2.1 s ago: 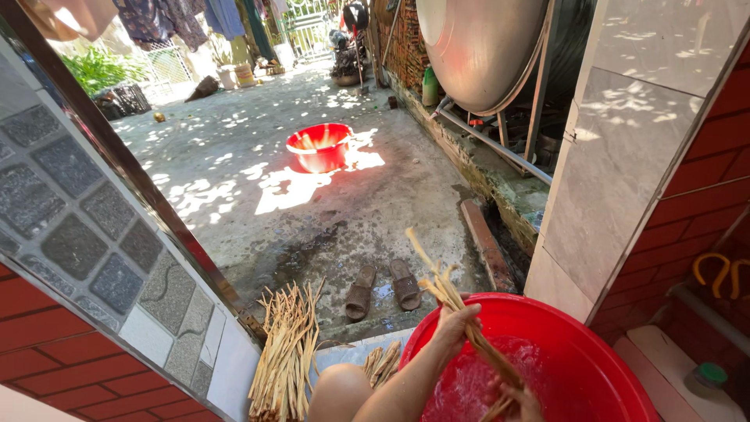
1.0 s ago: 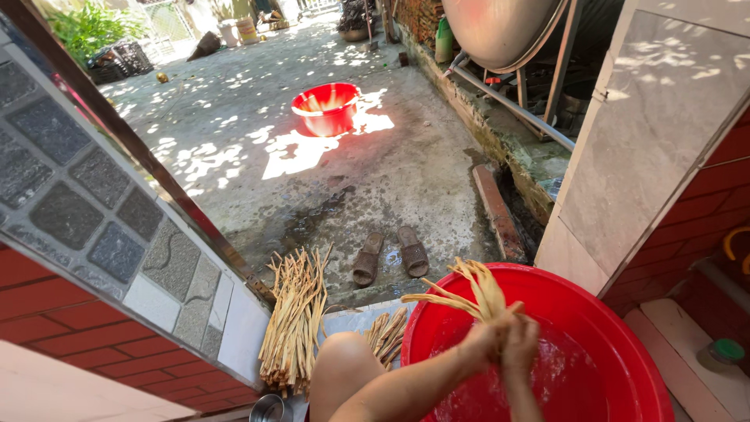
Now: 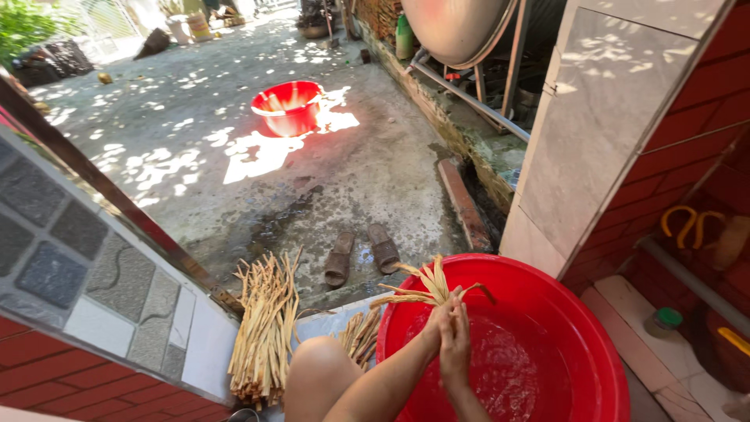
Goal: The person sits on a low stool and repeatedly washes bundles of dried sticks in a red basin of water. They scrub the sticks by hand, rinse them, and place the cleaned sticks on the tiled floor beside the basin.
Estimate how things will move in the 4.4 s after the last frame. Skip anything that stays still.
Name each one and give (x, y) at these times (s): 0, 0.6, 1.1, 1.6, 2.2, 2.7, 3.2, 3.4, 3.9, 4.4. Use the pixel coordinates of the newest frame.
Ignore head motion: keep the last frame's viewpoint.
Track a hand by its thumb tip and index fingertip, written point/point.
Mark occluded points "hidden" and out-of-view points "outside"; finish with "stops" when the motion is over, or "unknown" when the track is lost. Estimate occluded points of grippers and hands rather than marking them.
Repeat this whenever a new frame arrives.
bundle of dried tan stalks: (442, 299) (453, 304) (453, 302) (469, 312) (461, 306) (438, 361) (436, 312) (461, 336) (460, 359) (457, 356)
left hand: (455, 292)/(463, 288) (469, 310)/(481, 317) (463, 295)/(477, 305) (488, 316)/(495, 318) (479, 304)/(478, 299) (452, 363)/(453, 370) (463, 326)/(474, 324) (482, 345)/(493, 346) (477, 375)/(486, 382) outside
right hand: (456, 314)/(462, 298) (471, 318)/(479, 305) (455, 319)/(460, 311) (504, 315)/(491, 320) (509, 326)/(502, 329) (491, 374)/(484, 379) (448, 340)/(452, 329) (495, 338)/(499, 333) (498, 381)/(503, 374) (449, 358)/(481, 347)

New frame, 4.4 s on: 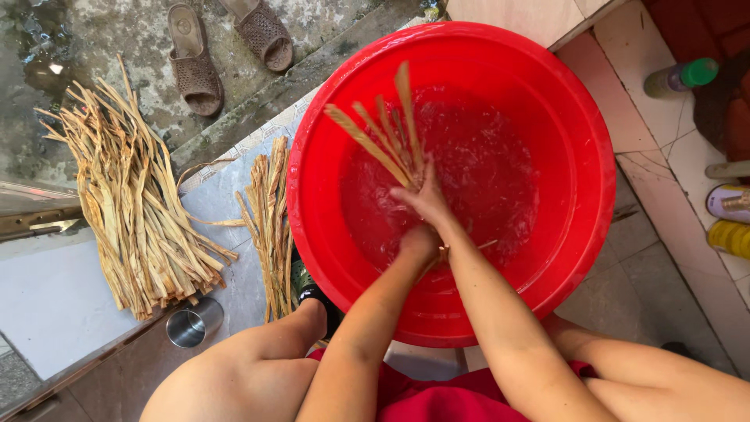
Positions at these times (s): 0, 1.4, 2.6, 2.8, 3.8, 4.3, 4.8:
bundle of dried tan stalks: (408, 178) (416, 192) (435, 193) (437, 197) (442, 195) (449, 200) (454, 200)
left hand: (440, 249)/(432, 243) (416, 160)/(423, 149) (448, 169)/(455, 157) (449, 178)/(460, 163) (448, 175)/(457, 171) (451, 179)/(460, 192) (450, 183)/(455, 183)
right hand: (399, 190)/(435, 160) (424, 166)/(421, 155) (458, 143)/(461, 135) (468, 136)/(473, 129) (473, 142)/(478, 135) (470, 139)/(471, 124) (474, 140)/(470, 133)

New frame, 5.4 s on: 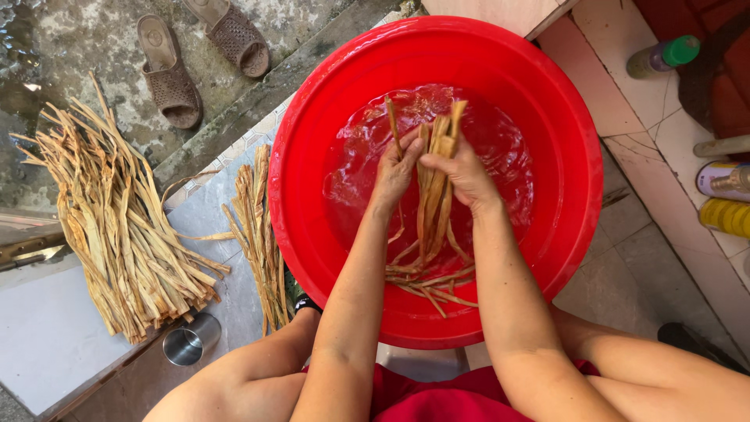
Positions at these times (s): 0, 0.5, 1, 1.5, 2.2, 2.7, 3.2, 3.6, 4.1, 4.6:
bundle of dried tan stalks: (435, 197) (430, 237) (499, 129) (418, 190) (511, 103) (177, 200) (24, 244) (116, 235) hidden hidden
left hand: (419, 139)/(424, 123) (426, 217)/(423, 220) (475, 177)/(481, 127) (397, 199)/(398, 171) (435, 77)/(509, 108) unknown
right hand: (430, 155)/(432, 128) (434, 190)/(434, 190) (552, 73)/(553, 54) (463, 170)/(463, 169) (550, 116)/(560, 82) (399, 223)/(409, 158) (396, 183)/(390, 171) (387, 182)/(381, 173) (397, 193)/(393, 185) (407, 199)/(402, 191)

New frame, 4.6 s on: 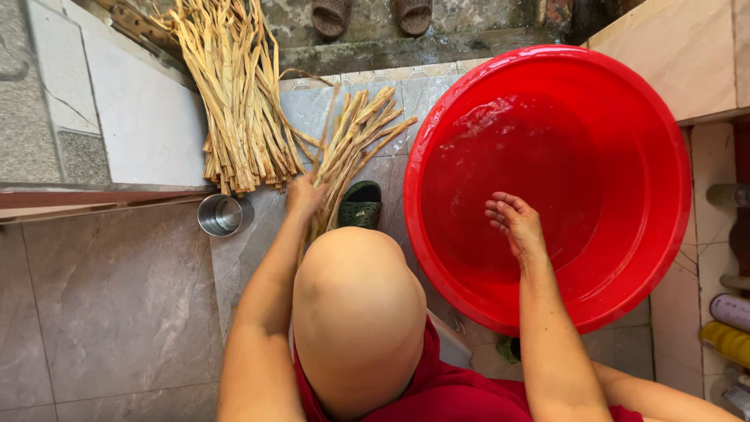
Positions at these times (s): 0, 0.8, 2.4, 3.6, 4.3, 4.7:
bundle of thin dried tan stalks: (336, 164) (332, 162) hidden (474, 212) (484, 184) (493, 223)
left hand: (326, 187)/(319, 181) (314, 196)/(308, 192) unknown
right hand: (501, 203)/(497, 196) (499, 212)/(495, 204) (552, 195)/(548, 186) (535, 209)/(529, 207) (496, 181)/(496, 174) (527, 216)/(527, 212)

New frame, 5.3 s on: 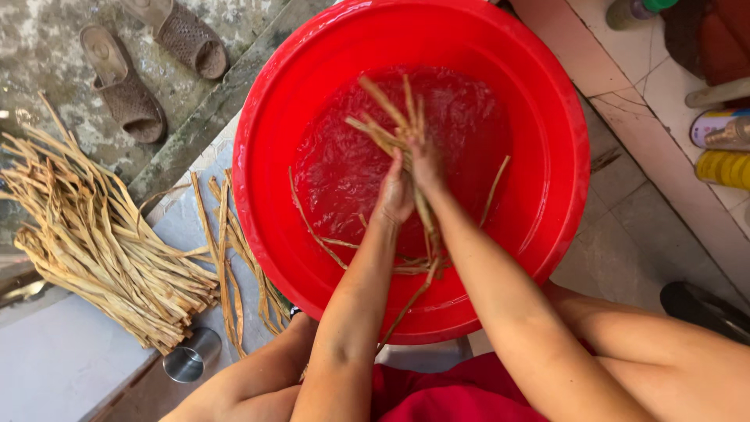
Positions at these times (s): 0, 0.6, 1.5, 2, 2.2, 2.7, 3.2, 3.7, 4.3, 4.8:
bundle of thin dried tan stalks: (412, 170) (396, 169) (377, 166) (355, 154) (391, 160) (352, 155) (346, 140) (365, 149) (374, 149) (355, 141)
left hand: (395, 146)/(423, 137) (404, 148)/(392, 137) (373, 151)/(387, 159) (370, 162)/(386, 144) (397, 154)/(412, 140) (368, 167)/(384, 147) (367, 168)/(385, 149) (374, 156)/(366, 146) (384, 163)/(388, 162) (365, 159)/(373, 153)
right hand: (403, 133)/(406, 119) (445, 129)/(434, 133) (421, 193)/(419, 176) (366, 174)/(370, 164) (440, 134)/(431, 143) (384, 166)/(404, 141) (355, 174)/(353, 154) (455, 160)/(461, 161) (462, 138)/(465, 139) (349, 186)/(352, 178)

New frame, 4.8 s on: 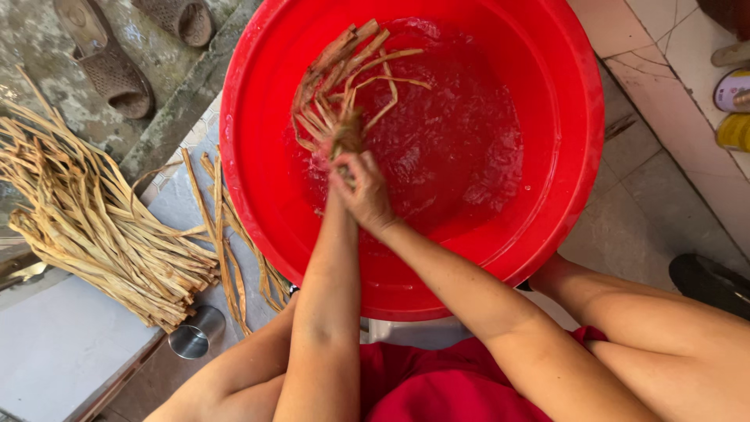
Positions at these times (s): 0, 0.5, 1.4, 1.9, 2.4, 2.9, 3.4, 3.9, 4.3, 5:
bundle of thin dried tan stalks: (346, 117) (374, 147) (343, 125) (369, 166) (349, 117) (302, 129) (393, 139) (427, 159) (395, 127) (415, 192)
left hand: (358, 136)/(367, 129) (373, 164)/(366, 158) (355, 123)/(360, 104) (374, 175)/(369, 176) (367, 120)/(368, 105) (319, 124)/(320, 108) (412, 158)/(397, 132) (433, 212)/(421, 196) (362, 109)/(392, 79) (388, 177)/(403, 131)
right hand: (341, 165)/(344, 157) (462, 122)/(470, 119) (396, 113)/(392, 106) (430, 182)/(424, 184) (389, 148)/(379, 134) (412, 152)/(410, 154) (408, 119)/(415, 91) (416, 149)/(418, 138) (382, 144)/(405, 55) (468, 187)/(445, 165)

